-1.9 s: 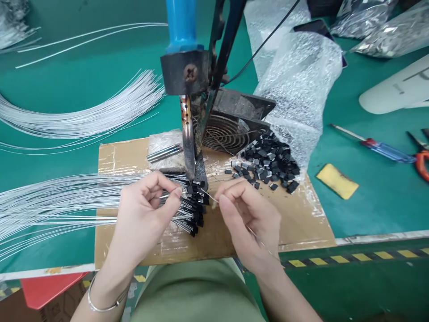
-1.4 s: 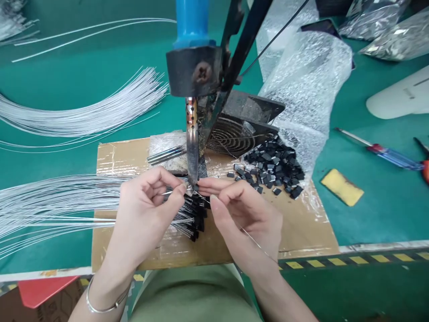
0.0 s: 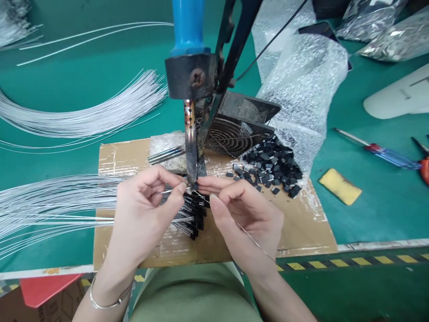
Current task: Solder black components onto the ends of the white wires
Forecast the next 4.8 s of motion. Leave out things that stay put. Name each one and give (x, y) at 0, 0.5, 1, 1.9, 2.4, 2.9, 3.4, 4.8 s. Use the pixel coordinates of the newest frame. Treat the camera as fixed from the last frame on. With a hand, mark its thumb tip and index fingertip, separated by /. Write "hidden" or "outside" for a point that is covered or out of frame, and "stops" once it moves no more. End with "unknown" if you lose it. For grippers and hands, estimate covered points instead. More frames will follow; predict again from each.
thin silver solder wire: (241, 228) (240, 227) (269, 204) (318, 220) (316, 220) (314, 223) (341, 233) (240, 257)
small black component: (194, 187) (193, 188) (192, 199) hidden hidden hidden hidden hidden
small bunch of white wires: hidden hidden hidden (96, 133) (73, 124) (71, 127) (42, 144) (55, 212)
left hand: (185, 187)/(181, 193) (185, 186)/(183, 192) (179, 196)/(180, 205) (126, 130)/(127, 133) (90, 107)/(86, 110) (91, 108)/(89, 113) (88, 128)/(84, 132) (140, 237)/(134, 244)
right hand: (208, 198)/(216, 211) (209, 197)/(216, 211) (260, 185)/(264, 199) (285, 183)/(290, 196) (281, 183)/(287, 195) (281, 185)/(285, 196) (323, 188)/(306, 195) (201, 241)/(196, 246)

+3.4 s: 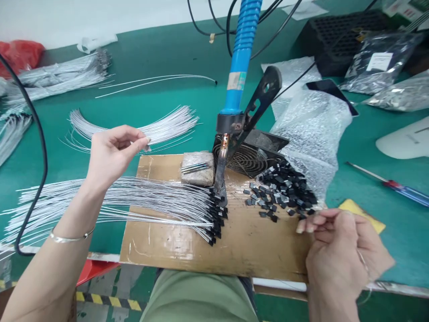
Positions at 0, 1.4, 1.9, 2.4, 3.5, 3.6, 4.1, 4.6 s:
thin silver solder wire: (359, 253) (259, 254) (261, 242) (254, 247) (250, 233) stops
small bunch of white wires: (124, 148) (128, 191) (141, 216) (149, 214) (153, 207) stops
left hand: (151, 141)/(147, 143) (176, 224)/(170, 230) (156, 192)/(147, 204) unknown
right hand: (336, 208)/(323, 216) (225, 235)/(219, 243) (235, 227)/(237, 243) (226, 232)/(229, 243) (226, 218)/(216, 217) (224, 218)/(216, 216) (219, 219)/(217, 220) (221, 220)/(219, 222)

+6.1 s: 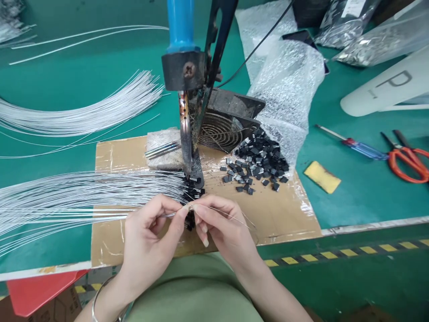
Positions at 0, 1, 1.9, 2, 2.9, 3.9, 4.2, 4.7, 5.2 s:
thin silver solder wire: (225, 214) (222, 214) (227, 213) (227, 213) (293, 224) (245, 214) (232, 211) (231, 211) (239, 221)
small black component: hidden hidden hidden hidden (248, 188) (202, 197) (193, 200) (193, 200) (192, 196)
left hand: (182, 209)/(183, 219) (183, 205)/(184, 215) (184, 214)/(185, 219) (185, 210)/(185, 218) (182, 205)/(183, 207) (182, 203)/(181, 209) (188, 204)/(187, 209) (188, 203)/(189, 209) (188, 197)/(186, 203)
right hand: (195, 206)/(191, 212) (196, 206)/(190, 205) (197, 209)/(196, 214) (197, 207)/(194, 213) (252, 192)/(255, 184) (206, 196)/(203, 196) (196, 197)/(194, 195) (195, 198)/(194, 197) (217, 202)/(211, 182)

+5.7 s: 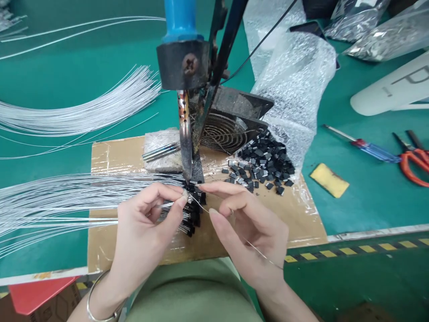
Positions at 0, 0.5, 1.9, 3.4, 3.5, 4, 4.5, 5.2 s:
thin silver solder wire: (243, 239) (239, 227) (240, 221) (239, 222) (239, 222) (238, 224) (236, 228) (235, 227)
small bunch of white wires: (101, 221) (100, 218) (96, 218) (93, 219) stops
left hand: (186, 198)/(187, 205) (183, 189)/(183, 197) (181, 182)/(181, 188) (181, 186)/(181, 189) (182, 188)/(180, 190) (181, 186)/(179, 190) (181, 184)/(181, 190) (182, 188)/(181, 190)
right hand: (213, 213)/(219, 227) (211, 203)/(219, 217) (207, 199)/(217, 211) (205, 198)/(215, 210) (204, 199)/(214, 211) (204, 198)/(214, 212) (202, 202)/(211, 213) (201, 201)/(210, 212)

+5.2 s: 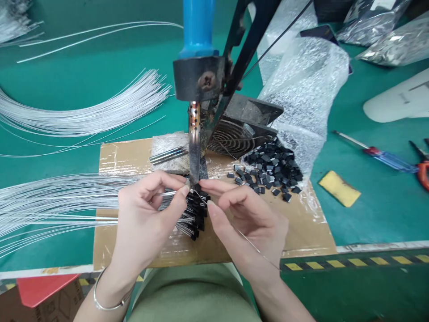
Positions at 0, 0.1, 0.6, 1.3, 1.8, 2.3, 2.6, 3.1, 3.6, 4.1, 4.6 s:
right hand: (207, 205)/(217, 217) (207, 204)/(217, 218) (207, 204)/(217, 218) (206, 206)/(213, 217) (206, 206)/(213, 216) (205, 204)/(212, 214) stops

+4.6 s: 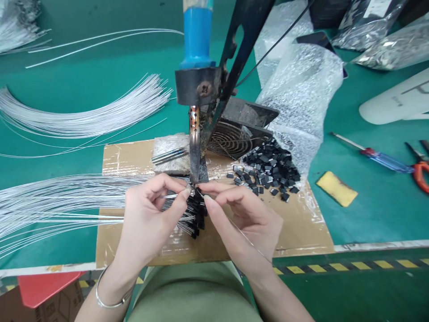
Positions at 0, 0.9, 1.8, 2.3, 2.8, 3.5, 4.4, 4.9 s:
thin silver solder wire: (241, 233) (312, 203) (325, 231) (246, 279) (242, 281) (236, 267) (238, 238) (240, 236)
small bunch of white wires: hidden hidden (90, 131) (52, 219) (68, 236) (98, 227) (113, 222) (115, 222)
left hand: (191, 191)/(188, 197) (125, 155)/(120, 144) (121, 120)/(128, 114) (125, 233)/(134, 233) (153, 240)/(157, 243) (183, 242)/(189, 237) (193, 223)/(197, 232) (193, 223)/(196, 235)
right hand: (207, 201)/(212, 210) (340, 189)/(284, 187) (312, 189)/(278, 193) (225, 261)/(223, 216) (214, 253)/(201, 220) (205, 237)/(206, 253) (203, 223)/(200, 227) (208, 219)/(204, 225)

